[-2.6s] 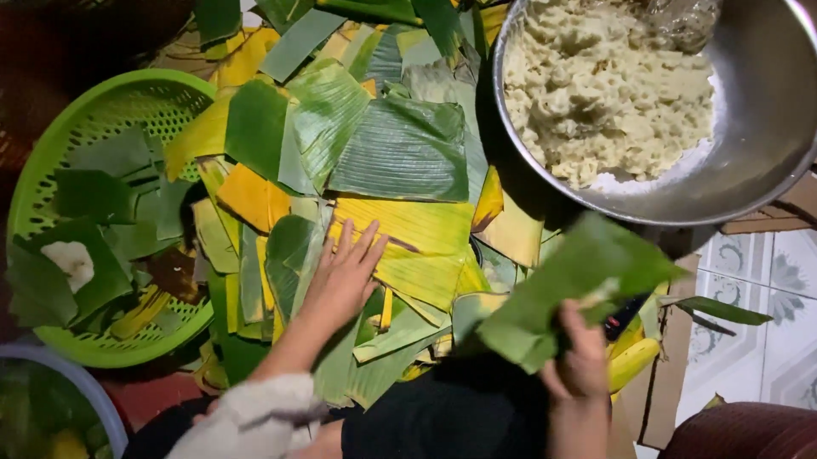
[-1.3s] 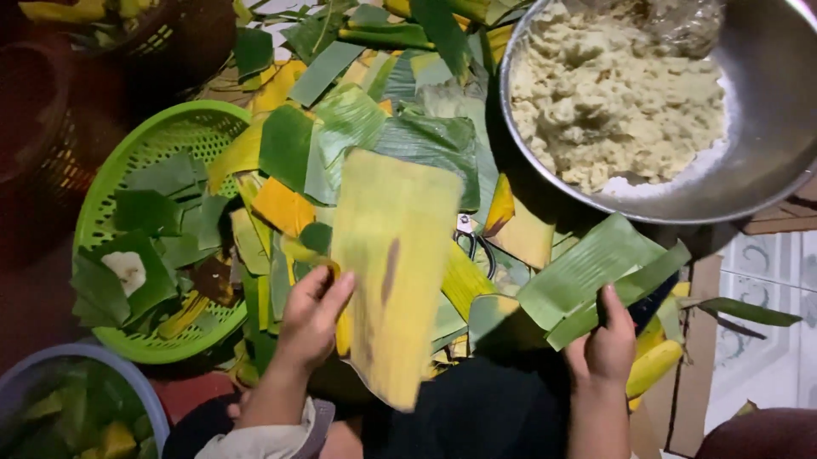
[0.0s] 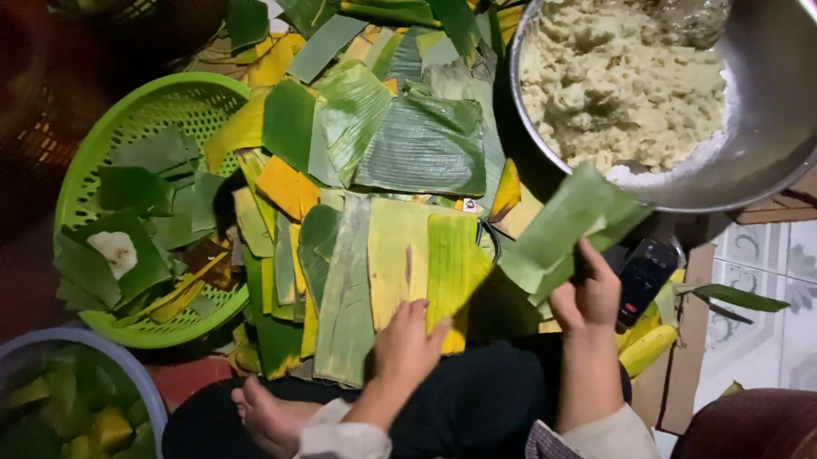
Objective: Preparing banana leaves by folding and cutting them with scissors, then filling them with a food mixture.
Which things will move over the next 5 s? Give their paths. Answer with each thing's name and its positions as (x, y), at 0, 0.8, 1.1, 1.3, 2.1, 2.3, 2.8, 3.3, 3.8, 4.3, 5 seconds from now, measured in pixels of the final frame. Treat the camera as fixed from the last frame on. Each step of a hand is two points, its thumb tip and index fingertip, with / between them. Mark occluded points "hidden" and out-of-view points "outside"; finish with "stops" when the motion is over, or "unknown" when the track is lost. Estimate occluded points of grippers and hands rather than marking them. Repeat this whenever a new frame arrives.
large yellow banana leaf: (419, 265) (430, 260) (436, 263) (436, 259) (427, 268) (427, 268) (431, 264) (449, 268) (430, 251) (468, 248) (471, 258)
green banana leaf with filling: (572, 229) (572, 226) (599, 226) (611, 226) (593, 226) (584, 226) (587, 225) (582, 229) (495, 239) (439, 267) (458, 264)
left hand: (445, 319)/(425, 303) (497, 323)/(488, 320) (522, 309)/(527, 304) (515, 301)/(523, 291) (395, 254)/(395, 265) (406, 249)/(386, 242) (444, 306)/(420, 284) (429, 299)/(425, 291) (408, 264)/(389, 249) (404, 268)/(372, 250) (436, 282)/(414, 262)
right hand: (577, 239)/(570, 219) (583, 235)/(570, 214) (609, 239)/(600, 219) (628, 239)/(620, 216) (603, 243)/(596, 217) (594, 241)/(585, 216) (597, 242)/(588, 216) (592, 243)/(581, 216) (498, 236)/(486, 227) (448, 259)/(450, 267) (444, 281)/(463, 279)

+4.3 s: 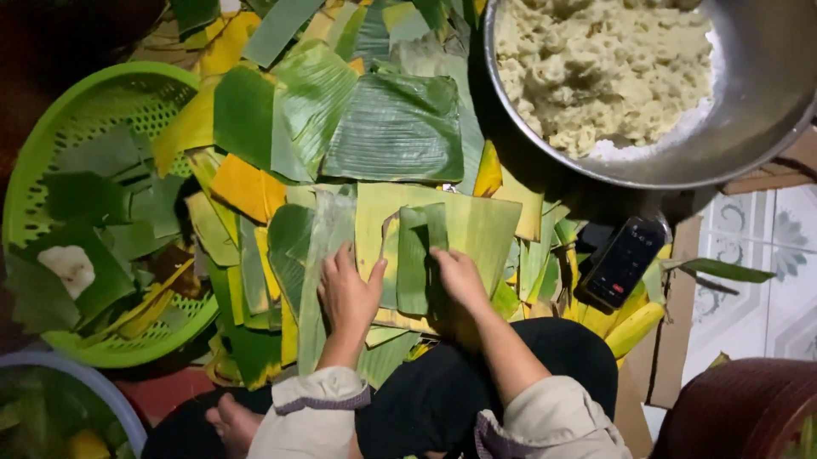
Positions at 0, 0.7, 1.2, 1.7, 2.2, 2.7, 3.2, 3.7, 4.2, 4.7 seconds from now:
large yellow banana leaf: (449, 236) (453, 246) (455, 247) (429, 245) (353, 317) (383, 357) (352, 341) (367, 341) (374, 320) (388, 320)
green banana leaf with filling: (421, 258) (440, 252) (441, 253) (418, 270) hidden hidden hidden hidden hidden hidden
left hand: (383, 262)/(349, 245) (419, 274)/(395, 254) (425, 272)/(402, 253) (413, 266)/(397, 258) (360, 336)/(381, 317) (369, 374)/(356, 361) (349, 393)/(351, 382) (332, 363)/(346, 357) (345, 326)/(369, 318) (352, 358)/(362, 319)
right hand: (429, 249)/(433, 256) (426, 272)/(447, 268) (435, 271)/(450, 266) (437, 265)/(431, 255) (395, 308)/(383, 319) (368, 371)/(358, 352) (364, 364)/(364, 357) (356, 369)/(353, 337) (369, 335)/(360, 318) (381, 339)/(371, 313)

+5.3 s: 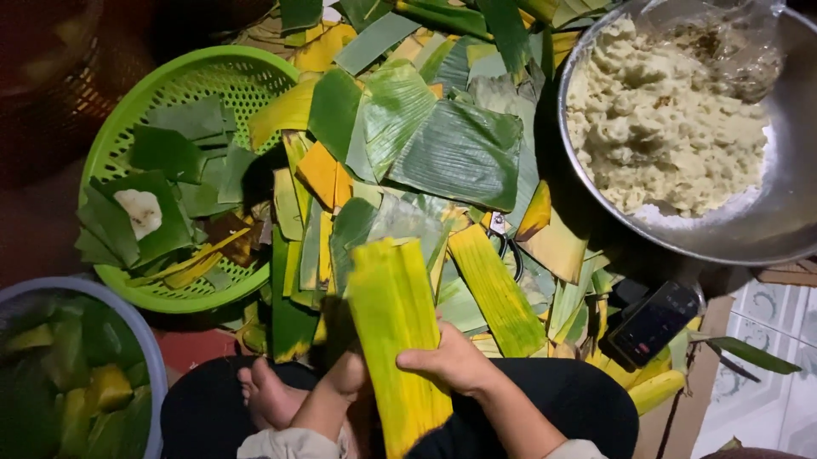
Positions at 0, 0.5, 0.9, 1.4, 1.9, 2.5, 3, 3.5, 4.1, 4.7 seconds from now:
large yellow banana leaf: (398, 338) (381, 325) (388, 320) (415, 270) (436, 258) (427, 271) stops
green banana leaf with filling: hidden hidden hidden hidden (415, 289) (404, 298) (411, 292) (424, 267) (419, 267) (415, 260)
left hand: (402, 385)/(403, 364) (398, 386)/(395, 373) (406, 364)/(401, 356) (412, 297)/(398, 293) (391, 288)/(360, 262) (380, 285)/(367, 276) (383, 277)/(379, 278) (396, 284)/(388, 283) (393, 286)/(390, 292) (397, 290)/(391, 294)
right hand: (400, 357)/(391, 337) (399, 342)/(397, 345) (400, 342)/(409, 343) (408, 332)/(457, 260) (445, 285)/(449, 272) (423, 297)/(428, 295) (398, 304)/(415, 305) (416, 275)/(428, 278) (422, 276)/(427, 281) (419, 271)/(424, 268)

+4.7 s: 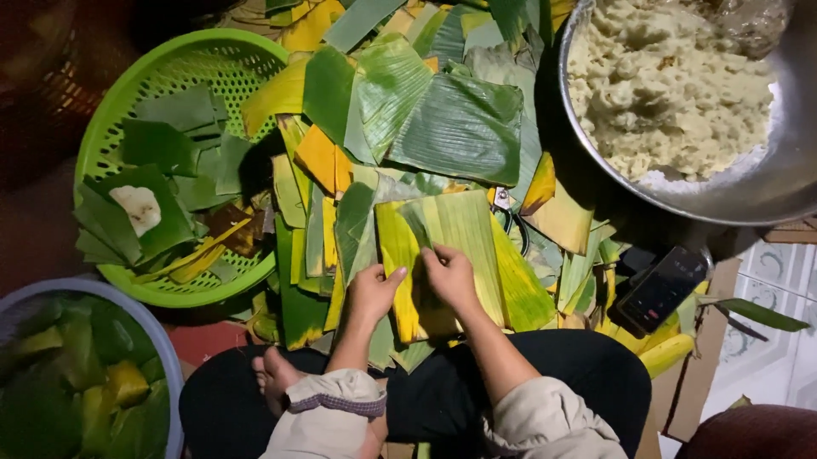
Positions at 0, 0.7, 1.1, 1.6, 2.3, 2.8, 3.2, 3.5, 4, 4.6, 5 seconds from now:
large yellow banana leaf: (437, 249) (433, 254) (435, 252) (431, 255) (429, 250) (438, 263) (419, 267) (420, 266) (433, 268) (409, 251) (311, 247)
green banana leaf with filling: (417, 240) (421, 250) (424, 245) (422, 234) (416, 235) (421, 249) hidden hidden hidden hidden (305, 226)
black-handled scissors: (508, 215) (508, 215) (508, 215) (508, 215) (508, 215) (508, 215) (508, 215) (508, 215) (507, 210) (507, 214) (493, 304)
left hand: (402, 271)/(395, 275) (415, 266)/(383, 259) (409, 257)/(391, 262) (410, 263)/(391, 268) (412, 258)/(386, 258) (418, 255)/(384, 252) (400, 268)/(385, 252) (394, 271)/(385, 254) (408, 276)/(399, 253) (381, 258)/(363, 241) (300, 256)/(256, 248)
right hand: (423, 250)/(427, 248) (428, 259)/(438, 251) (423, 261)/(436, 261) (427, 248)/(436, 250) (425, 252)/(432, 243) (479, 247)/(496, 244) (457, 243)/(457, 250) (447, 249)/(448, 247) (499, 230)/(509, 231) (496, 227)/(521, 220) (486, 333)/(452, 365)

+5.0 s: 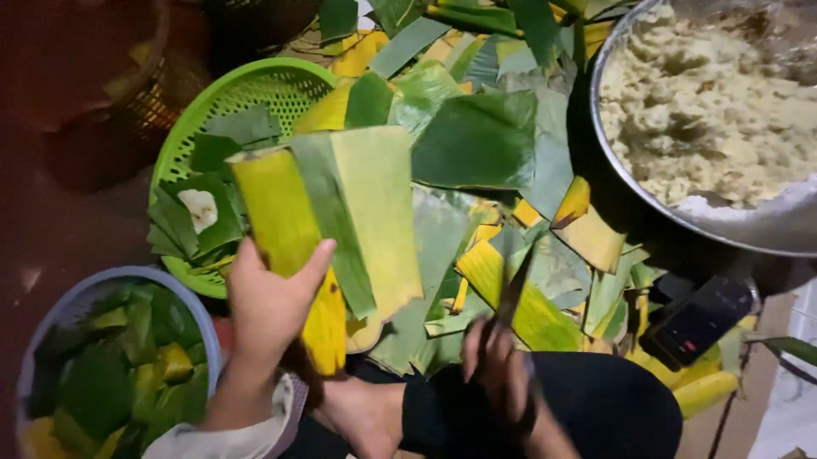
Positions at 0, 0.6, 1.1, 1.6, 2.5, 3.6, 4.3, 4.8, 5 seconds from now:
large yellow banana leaf: (338, 242) (300, 285) (293, 314) (294, 340) (318, 359) (331, 381) (349, 339) (407, 348) (384, 340)
green banana leaf with filling: (334, 223) (273, 272) (273, 295) (277, 334) (307, 353) (320, 377) (348, 326) (396, 339) (374, 333)
black-handled scissors: (508, 312) (418, 412) (420, 414) (409, 417) hidden (439, 382) (490, 272) stops
left hand: (328, 249)/(291, 240) (272, 308)/(233, 292) (271, 329)/(236, 312) (267, 361)/(245, 337) (293, 377)/(259, 361) (304, 394)/(275, 357) (338, 339)/(308, 316) (382, 346)/(364, 323) (364, 341)/(351, 320)
right hand: (499, 340)/(466, 370) (425, 434)/(432, 439) (409, 453)/(417, 444) (431, 406)/(406, 420) unknown

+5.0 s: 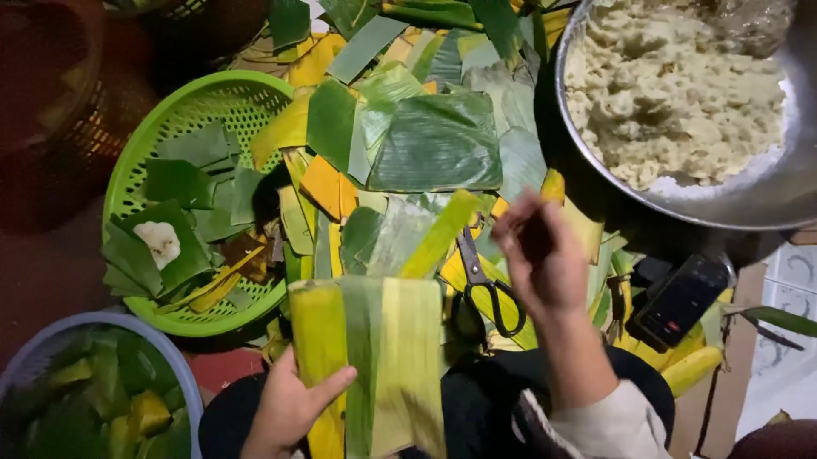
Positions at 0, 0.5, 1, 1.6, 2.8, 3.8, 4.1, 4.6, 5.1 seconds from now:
large yellow banana leaf: (373, 363) (410, 288) (407, 298) (412, 299) (408, 280) (410, 292) stops
green banana leaf with filling: (361, 357) (412, 271) hidden hidden hidden hidden hidden hidden hidden
left hand: (352, 369)/(336, 346) (411, 278)/(392, 274) (409, 284)/(399, 274) (416, 279)/(413, 284) (416, 361)/(419, 343) (403, 346)/(413, 332) stops
right hand: (534, 220)/(515, 212) (438, 292)/(445, 292) (420, 280)/(428, 277) (400, 294)/(409, 277) (415, 299)/(434, 274) (432, 339)/(435, 330) (431, 333)/(433, 326) (426, 344)/(424, 325) (427, 333)/(427, 329)

